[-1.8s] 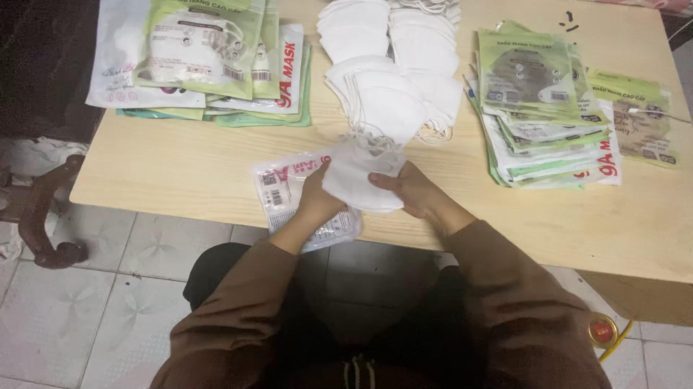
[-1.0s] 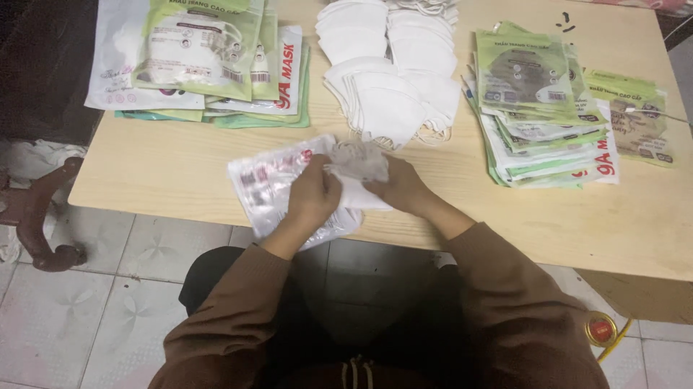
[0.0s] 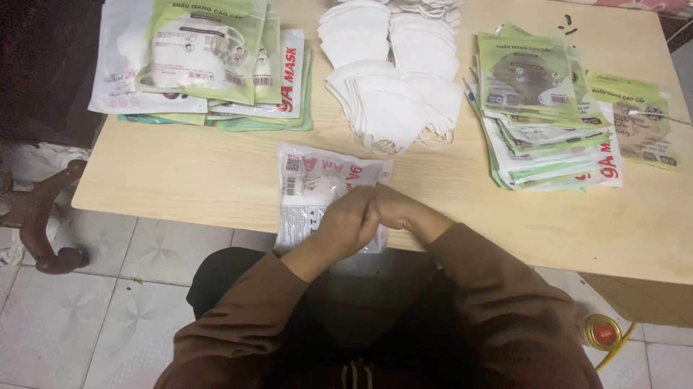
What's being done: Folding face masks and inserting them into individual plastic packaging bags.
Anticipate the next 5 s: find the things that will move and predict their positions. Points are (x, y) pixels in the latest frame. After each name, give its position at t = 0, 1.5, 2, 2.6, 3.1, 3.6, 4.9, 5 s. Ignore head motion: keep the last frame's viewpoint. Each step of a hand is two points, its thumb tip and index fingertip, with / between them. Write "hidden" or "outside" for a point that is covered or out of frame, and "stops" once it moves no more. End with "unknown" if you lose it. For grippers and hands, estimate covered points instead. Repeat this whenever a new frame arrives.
white 9A MASK plastic bag: (328, 197) (365, 179) (384, 163) (392, 134) (167, 207) (142, 184) (152, 183) (152, 183)
left hand: (379, 203)/(379, 195) (342, 160)/(337, 156) (343, 169)/(330, 144) (376, 210)/(360, 174) (168, 226)/(173, 222) (136, 189)/(128, 205) (350, 149)/(353, 141) (343, 141)/(347, 132)
right hand: (337, 206)/(332, 194) (393, 157)/(392, 144) (418, 138)/(414, 130) (437, 120)/(430, 115) (421, 136)/(402, 132) (410, 149)/(395, 142) (405, 151)/(409, 143) (405, 135)/(415, 105)

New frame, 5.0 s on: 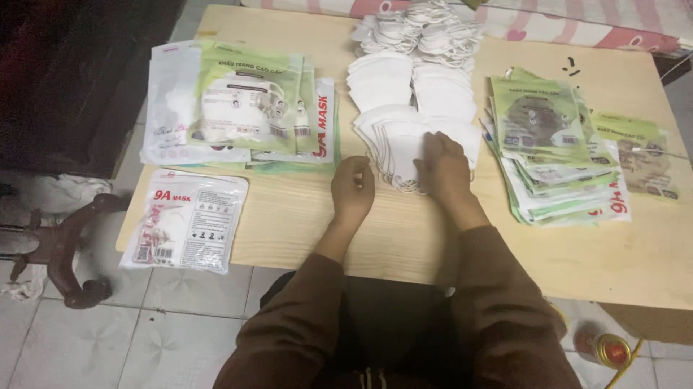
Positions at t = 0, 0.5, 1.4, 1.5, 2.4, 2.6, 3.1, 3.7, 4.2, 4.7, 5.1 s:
stack of folded white masks: hidden hidden (376, 176) (376, 174) (396, 187) (397, 188) (378, 186) (394, 195) (389, 189) (389, 190) (379, 184)
white face mask: hidden hidden hidden hidden hidden hidden hidden hidden (398, 136) (407, 139) (417, 142)
left hand: (365, 168)/(367, 159) (357, 156)/(358, 148) (352, 157)/(356, 151) (351, 155)/(356, 148) (363, 163)/(376, 160) (369, 164)/(381, 163) (364, 165)/(372, 159) (383, 168)/(389, 162) (372, 163)/(376, 160) (372, 164)/(377, 162) (359, 159)/(363, 157)
right hand: (419, 161)/(429, 135) (423, 153)/(420, 144) (408, 142)/(417, 122) (416, 138)/(423, 128) (414, 175)/(416, 166) (413, 176)/(414, 167) (435, 160)/(435, 153) (403, 178)/(405, 173) (412, 144)/(422, 124) (432, 143)/(436, 136) (452, 139)/(450, 134)

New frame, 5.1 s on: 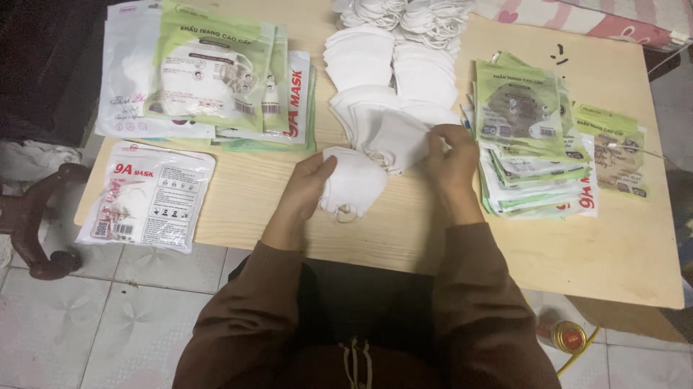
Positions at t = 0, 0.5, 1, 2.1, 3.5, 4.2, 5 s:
stack of folded white masks: (354, 182) (355, 183) (357, 184) (365, 194) (359, 180) stops
white face mask: (396, 138) (368, 178) hidden hidden hidden hidden hidden
left hand: (334, 156)/(340, 152) (332, 152)/(342, 150) (336, 155)/(346, 153) (352, 164)/(365, 172) (336, 158)/(341, 151) stops
right hand: (433, 137)/(431, 131) (389, 164)/(388, 160) (375, 167)/(381, 160) (363, 170)/(365, 164) (430, 128)/(435, 127) (397, 142)/(408, 127) (397, 148)/(409, 130)

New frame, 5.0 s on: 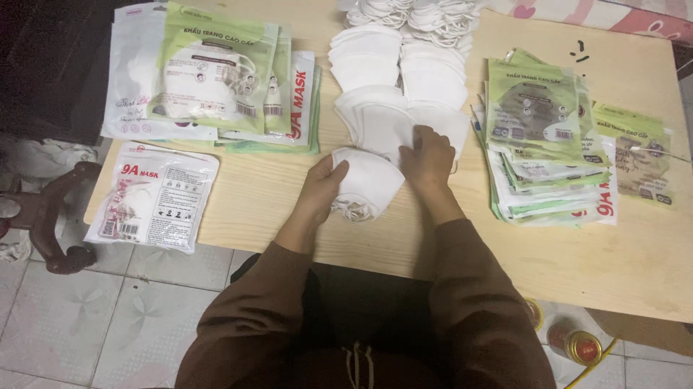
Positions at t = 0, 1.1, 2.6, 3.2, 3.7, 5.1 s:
white face mask: (388, 131) (365, 162) hidden hidden hidden hidden
left hand: (347, 159)/(350, 153) (332, 148)/(337, 141) (336, 150)/(341, 146) (346, 159)/(347, 149) (347, 166)/(358, 156) (348, 159)/(353, 160)
right hand: (405, 150)/(418, 131) (380, 170)/(384, 156) (399, 150)/(404, 149) (401, 135)/(416, 116) (416, 132)/(417, 129) (401, 140)/(409, 130)

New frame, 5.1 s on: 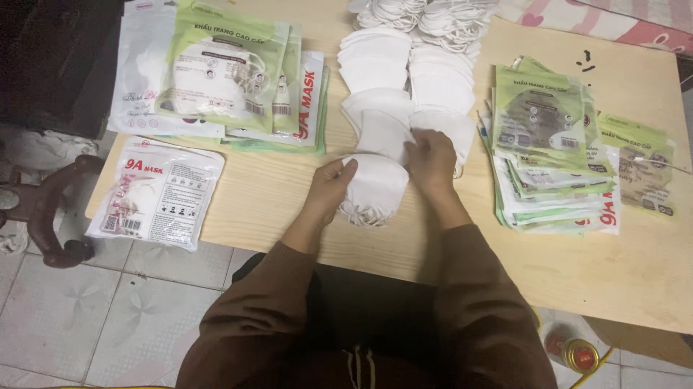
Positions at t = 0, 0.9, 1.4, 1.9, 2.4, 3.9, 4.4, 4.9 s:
stack of folded white masks: (375, 188) (377, 186) (377, 187) (374, 182) (371, 182) (354, 165) (367, 178) (363, 177)
small stack of folded white masks: hidden hidden hidden hidden hidden (392, 190) (418, 152) (418, 152)
white face mask: (386, 134) (380, 177) hidden hidden hidden hidden hidden hidden
white face mask: hidden hidden (437, 136) (427, 130) (373, 171) hidden hidden hidden
left hand: (355, 161)/(360, 162) (361, 160)/(363, 162) (362, 164)/(363, 161) (351, 157)/(359, 152) (340, 150)/(356, 149) (332, 151)/(328, 143) (349, 157)/(350, 153) (344, 156)/(343, 148)
right hand: (408, 144)/(416, 134) (396, 162)/(398, 154) (444, 151)/(454, 138) (439, 143)/(443, 128) (390, 178)/(386, 168) (381, 183)/(386, 156) (427, 155)/(436, 132) (440, 146)/(450, 130)

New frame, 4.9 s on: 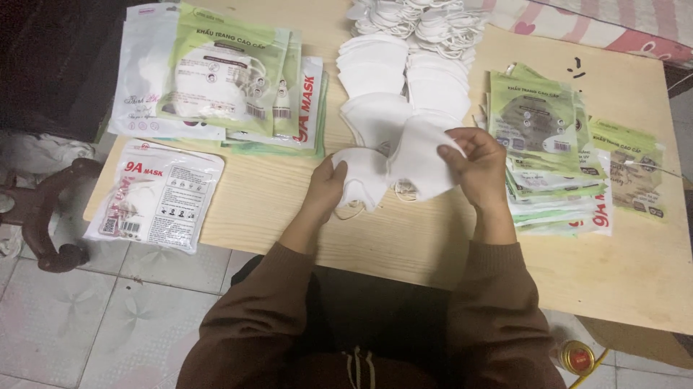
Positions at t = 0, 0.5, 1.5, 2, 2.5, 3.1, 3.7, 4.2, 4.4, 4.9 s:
stack of folded white masks: (361, 179) (374, 190) (371, 191) (373, 190) (370, 190) (375, 191) (375, 193) (372, 191) stops
white face mask: (426, 159) (380, 186) hidden hidden hidden hidden hidden hidden hidden hidden
white face mask: hidden hidden hidden (416, 149) (418, 151) (384, 185) hidden hidden hidden hidden
left hand: (342, 158)/(341, 151) (344, 155)/(358, 154) (353, 171)/(363, 157) (353, 172)/(365, 166) (354, 171)/(363, 163) (353, 148)/(366, 157) (357, 165)/(361, 162) (353, 163)/(359, 161) stops
right hand: (436, 149)/(446, 133) (389, 169)/(392, 156) (422, 164)/(440, 141) (422, 164)/(437, 140) (427, 157)/(440, 145) (383, 179)/(390, 168) (422, 167)/(438, 139) (427, 160)/(436, 148) (427, 161)/(435, 146) (447, 134)/(452, 130)

